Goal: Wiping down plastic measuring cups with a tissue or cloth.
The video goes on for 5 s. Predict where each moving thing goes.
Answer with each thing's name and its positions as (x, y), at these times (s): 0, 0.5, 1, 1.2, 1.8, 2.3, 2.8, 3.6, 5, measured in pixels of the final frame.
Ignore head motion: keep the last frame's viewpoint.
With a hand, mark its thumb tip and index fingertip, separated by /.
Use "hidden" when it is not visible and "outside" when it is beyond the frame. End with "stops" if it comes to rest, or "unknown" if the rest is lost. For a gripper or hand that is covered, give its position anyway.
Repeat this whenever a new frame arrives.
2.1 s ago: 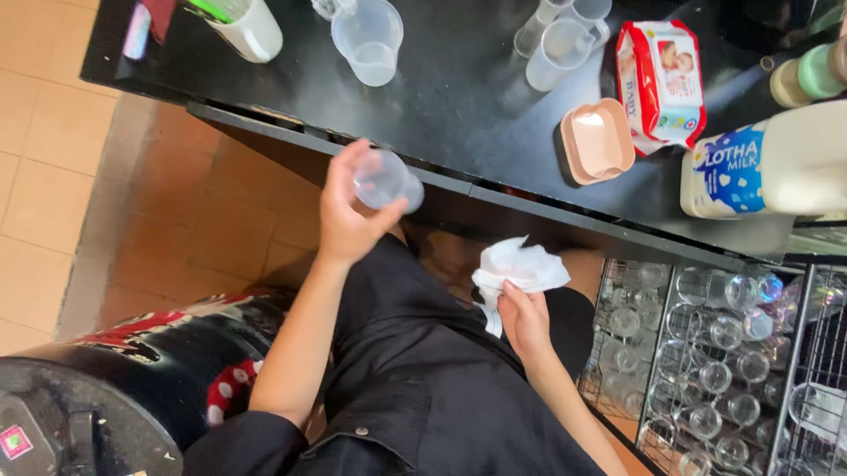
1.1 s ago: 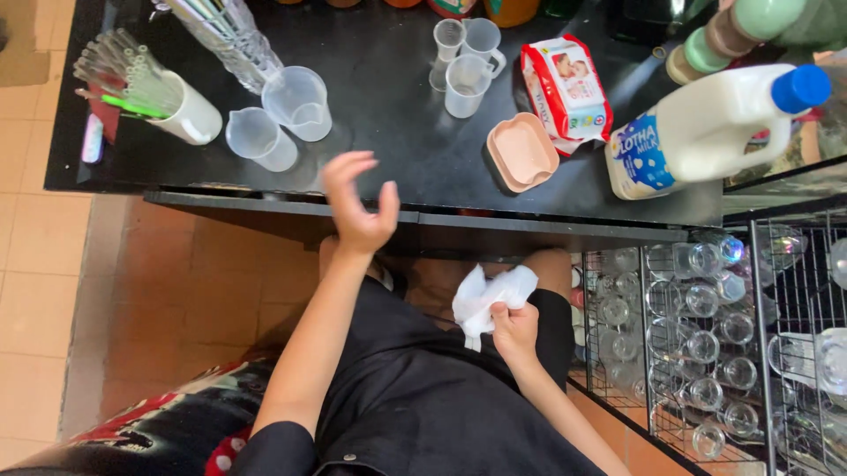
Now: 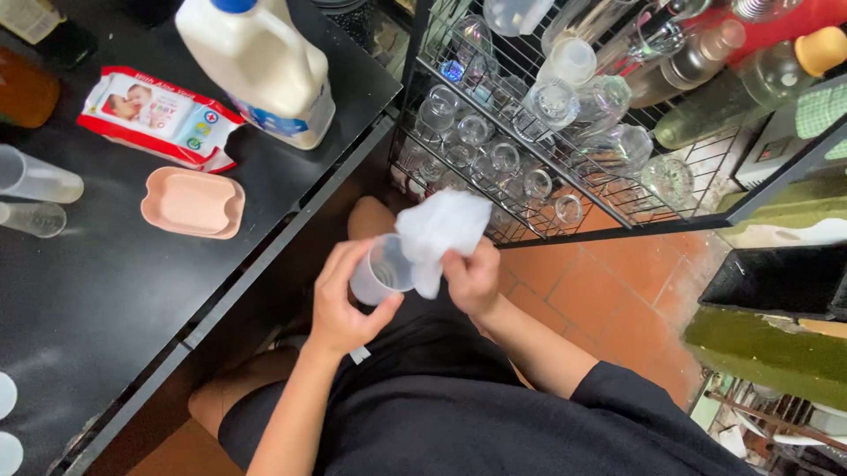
translucent plastic measuring cup: (383, 270) (387, 293) (373, 299) (370, 299) (367, 288) (368, 285) (364, 287) (366, 292) (351, 287)
white wet wipe: (442, 230) (396, 323) (409, 318) (382, 299) (387, 300) (392, 297) (386, 303) (386, 299) (393, 282)
left hand: (394, 293)/(374, 243) (370, 278)/(388, 277) (374, 308)/(363, 281) (354, 294)/(365, 285) (356, 290)/(357, 278) (360, 294)/(354, 273) (348, 287)/(358, 281) (362, 295)/(357, 278) (358, 300)/(339, 274)
right hand: (445, 249)/(432, 242) (392, 362)/(385, 322) (388, 306)/(382, 305) (379, 319)/(375, 309) (373, 298)/(369, 292) (377, 294)/(371, 285) (378, 301)/(373, 292) (376, 304)/(376, 299) (383, 272)/(382, 278)

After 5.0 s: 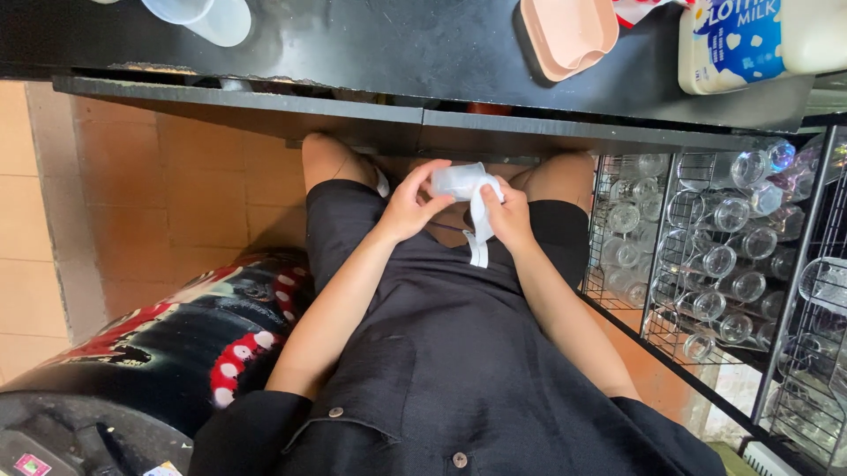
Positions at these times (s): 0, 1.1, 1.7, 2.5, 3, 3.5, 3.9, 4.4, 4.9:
translucent plastic measuring cup: (458, 181) (457, 180) (461, 179) (439, 170) (435, 179) (436, 181) (423, 171) (443, 178) (456, 194)
white wet wipe: (484, 204) (475, 197) (477, 195) (487, 182) (489, 182) (472, 190) (481, 182) (480, 171) (469, 195)
left hand: (451, 198)/(447, 163) (442, 188)/(443, 170) (449, 196)/(446, 166) (420, 172)/(429, 165) (440, 211)/(448, 163) (444, 213)/(450, 178) (438, 201)/(443, 170) (456, 209)/(454, 180) (470, 235)/(453, 165)
right hand: (483, 187)/(475, 194) (471, 192)/(464, 190) (477, 187)/(468, 188) (502, 175)/(488, 179) (479, 186)/(476, 180) (463, 224)/(459, 186) (510, 173)/(490, 171) (513, 201)/(473, 190) (459, 216)/(464, 182)

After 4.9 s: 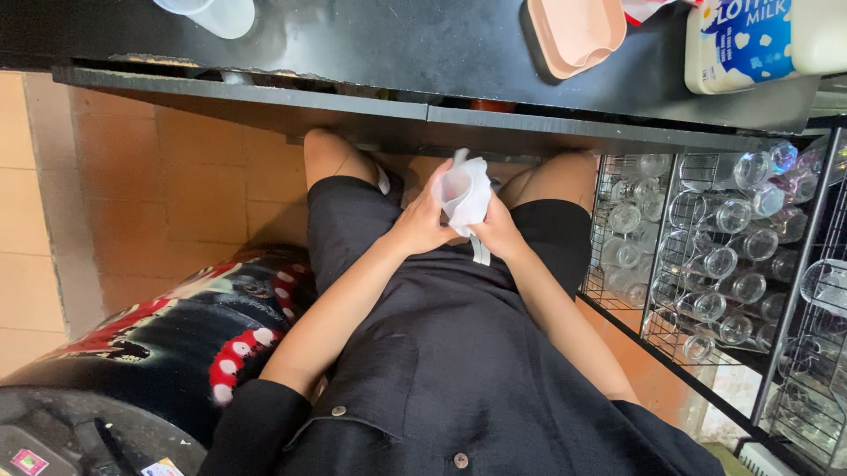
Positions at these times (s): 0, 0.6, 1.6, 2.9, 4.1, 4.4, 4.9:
white wet wipe: (470, 194) (467, 215) (473, 209) (468, 199) (469, 220) (464, 226) (464, 215)
left hand: (471, 234)/(454, 164) (458, 210)/(457, 211) (440, 180)/(452, 191) (469, 213)/(471, 210) (444, 185)/(452, 179) (446, 186)/(456, 187) (431, 172)/(446, 178)
right hand: (459, 215)/(464, 181) (472, 226)/(463, 196) (472, 210)/(467, 198) (448, 216)/(455, 190) (446, 231)/(450, 205) (455, 240)/(449, 212) (471, 206)/(464, 201)

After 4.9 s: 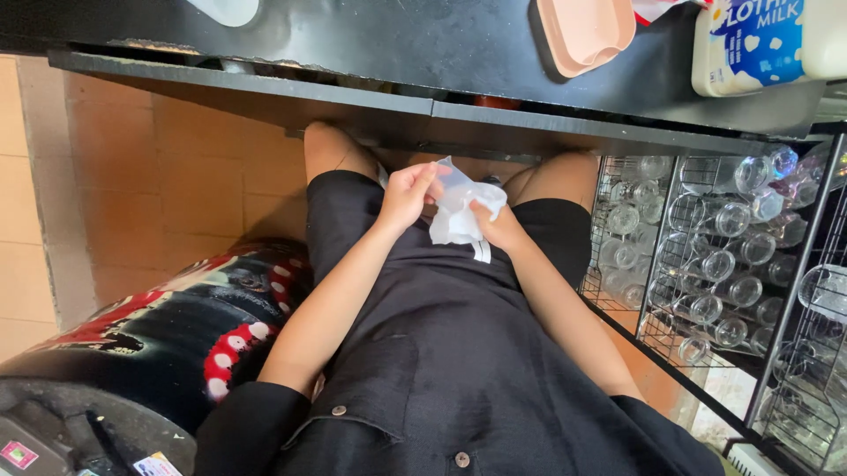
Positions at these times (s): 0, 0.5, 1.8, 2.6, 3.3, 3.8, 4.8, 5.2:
translucent plastic measuring cup: (451, 182) (459, 202) (454, 190) (446, 186) (461, 182) stops
white wet wipe: (464, 212) (467, 195) (469, 207) (463, 199) (476, 199) (476, 201) (484, 197) (486, 194)
left hand: (435, 167)/(449, 173) (462, 198)/(465, 194) (456, 204)/(463, 173) (452, 204)/(444, 168) (451, 185)/(450, 168) (452, 188)/(454, 169) (454, 187)/(457, 172) (452, 187)/(453, 164)
right hand: (473, 203)/(465, 198) (445, 221)/(447, 193) (485, 180)/(465, 186) (439, 225)/(451, 183) (456, 200)/(453, 197) (458, 201)/(456, 196) (468, 191)/(462, 190) (473, 186)/(463, 184)

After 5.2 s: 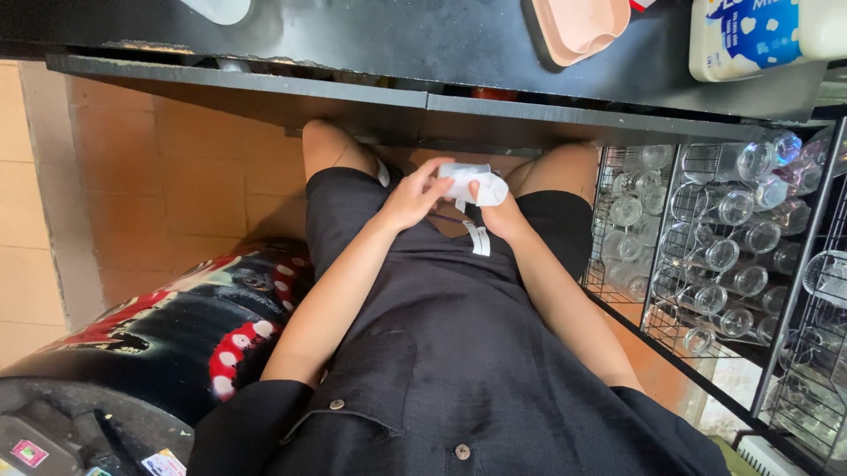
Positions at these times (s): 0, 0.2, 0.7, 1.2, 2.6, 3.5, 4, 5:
translucent plastic measuring cup: (463, 180) (464, 177) (447, 173) (448, 157) (455, 169) stops
white wet wipe: (486, 189) (493, 183) (475, 192) (503, 165) (475, 180) (485, 169) (473, 183) (475, 177)
left hand: (450, 183)/(451, 160) (458, 195)/(456, 154) (422, 153)/(436, 177) (428, 161)/(431, 153) (443, 171)/(443, 149) (449, 180)/(446, 153) (446, 176)/(443, 159) (451, 184)/(451, 153)
right hand: (472, 182)/(462, 180) (480, 175)/(470, 176) (458, 194)/(457, 184) (512, 162)/(497, 155) (478, 186)/(473, 182) (493, 173)/(478, 177) (475, 187)/(468, 186) (480, 180)/(471, 183)

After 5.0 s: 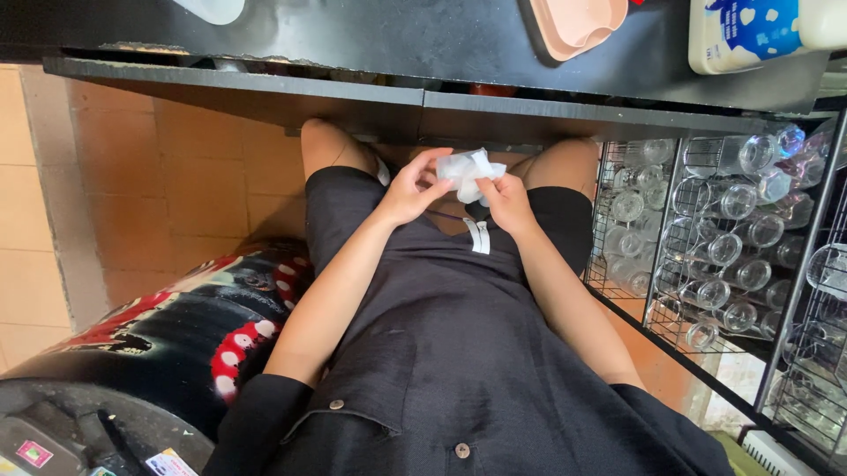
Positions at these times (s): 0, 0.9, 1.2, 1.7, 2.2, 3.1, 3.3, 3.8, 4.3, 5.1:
translucent plastic measuring cup: (461, 168) (454, 178) (468, 177) (469, 176) (463, 166) (473, 172) (461, 191) (449, 199) (439, 141) outside
white wet wipe: (474, 176) (454, 194) (475, 189) (485, 181) (509, 189) (480, 176) (471, 208) (460, 198) (482, 206) (499, 200)
left hand: (450, 183)/(450, 152) (434, 161)/(441, 188) (456, 194)/(459, 156) (459, 190)/(461, 156) (449, 184)/(447, 164) (467, 209)/(455, 176) (452, 199)/(442, 171) (462, 204)/(454, 195) (438, 157)/(432, 151) (411, 5)/outside
right hand: (479, 179)/(470, 182) (455, 207)/(450, 193) (473, 190)/(465, 183) (510, 166)/(483, 162) (483, 180)/(487, 154) (465, 190)/(476, 158) (483, 195)/(471, 177) (437, 221)/(450, 180) (506, 177)/(474, 175) (506, 167)/(480, 161)

